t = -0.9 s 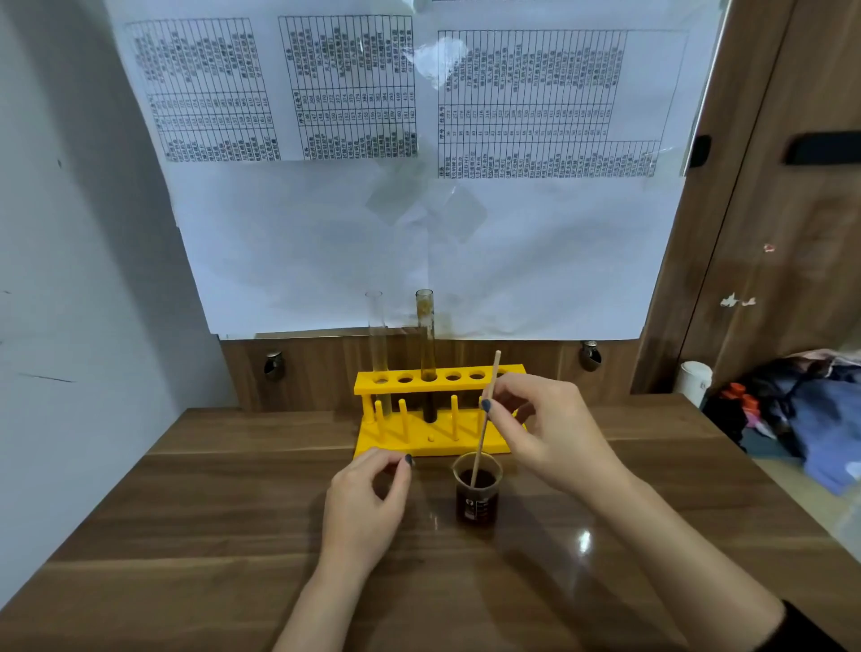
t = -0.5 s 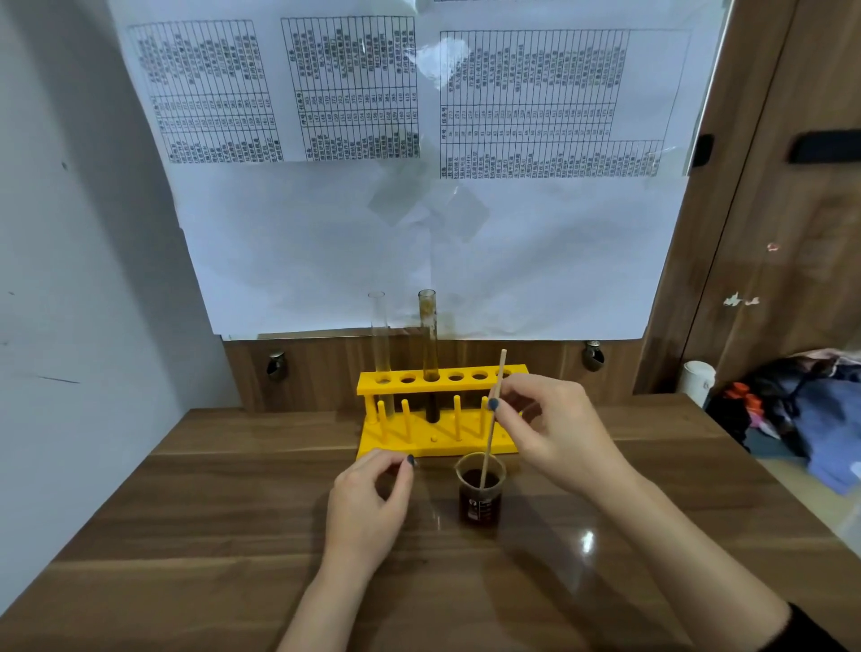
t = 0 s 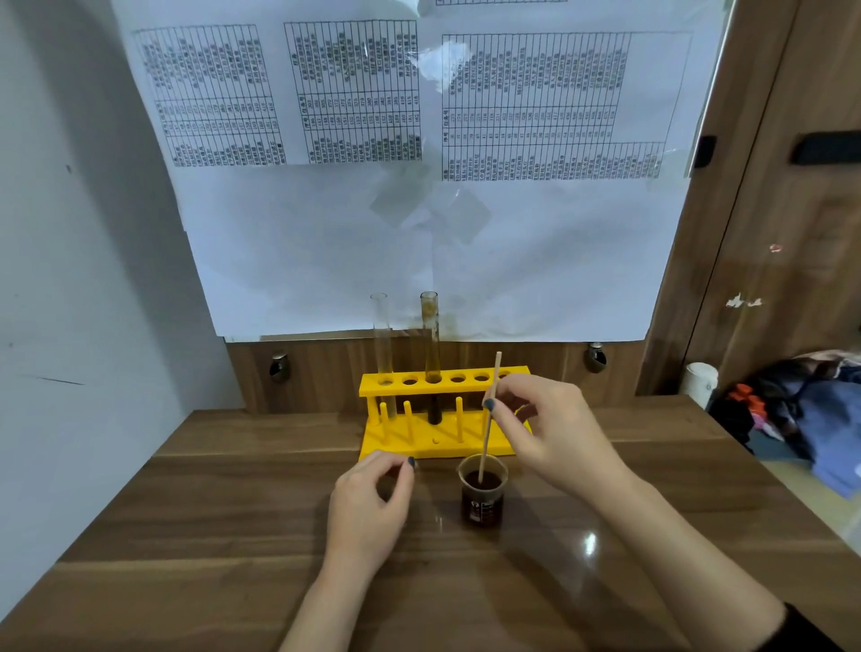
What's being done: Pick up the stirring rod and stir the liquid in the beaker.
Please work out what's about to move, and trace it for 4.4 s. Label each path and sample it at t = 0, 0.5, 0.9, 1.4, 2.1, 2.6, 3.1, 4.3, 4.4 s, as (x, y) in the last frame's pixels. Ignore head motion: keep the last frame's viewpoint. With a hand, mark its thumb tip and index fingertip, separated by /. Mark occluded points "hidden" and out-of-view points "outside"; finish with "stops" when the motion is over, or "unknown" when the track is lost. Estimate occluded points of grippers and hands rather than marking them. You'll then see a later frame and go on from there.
thin wooden stirring rod: (490, 418) (493, 414) (487, 418) (487, 418) (499, 420) (491, 420) (486, 419) (518, 401) (524, 399)
right hand: (490, 402)/(484, 413) (496, 401)/(490, 410) (487, 405)/(482, 415) (490, 404)/(485, 413) (498, 401)/(497, 413) (491, 403)/(491, 416) (486, 406)/(480, 414) (527, 378)/(519, 383) (535, 376)/(526, 381)

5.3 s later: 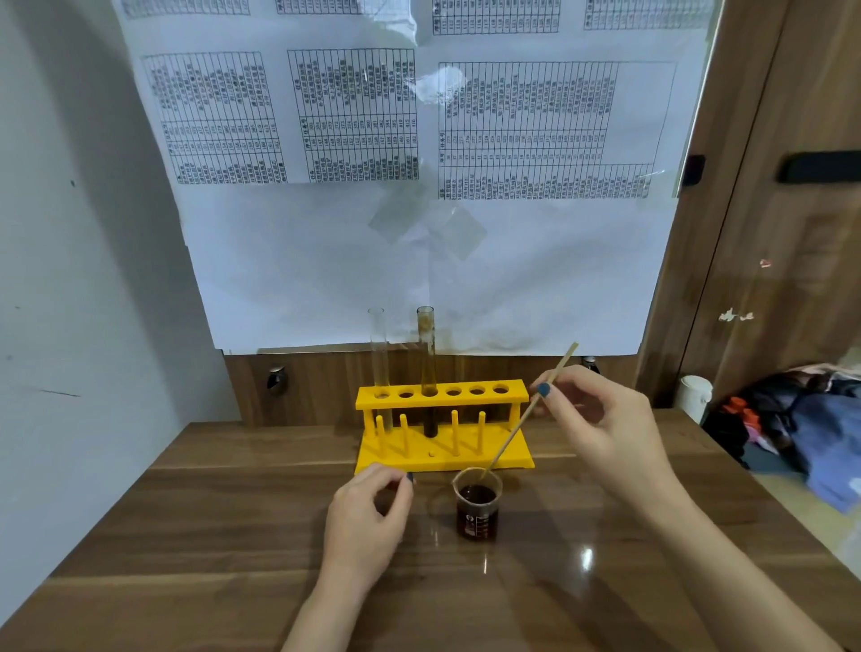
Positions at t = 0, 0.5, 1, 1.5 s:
thin wooden stirring rod: (529, 410) (552, 398) (548, 324) (502, 339)
right hand: (543, 389)/(533, 391) (572, 379)/(561, 378) (569, 302)/(559, 306) (508, 315)/(507, 325)

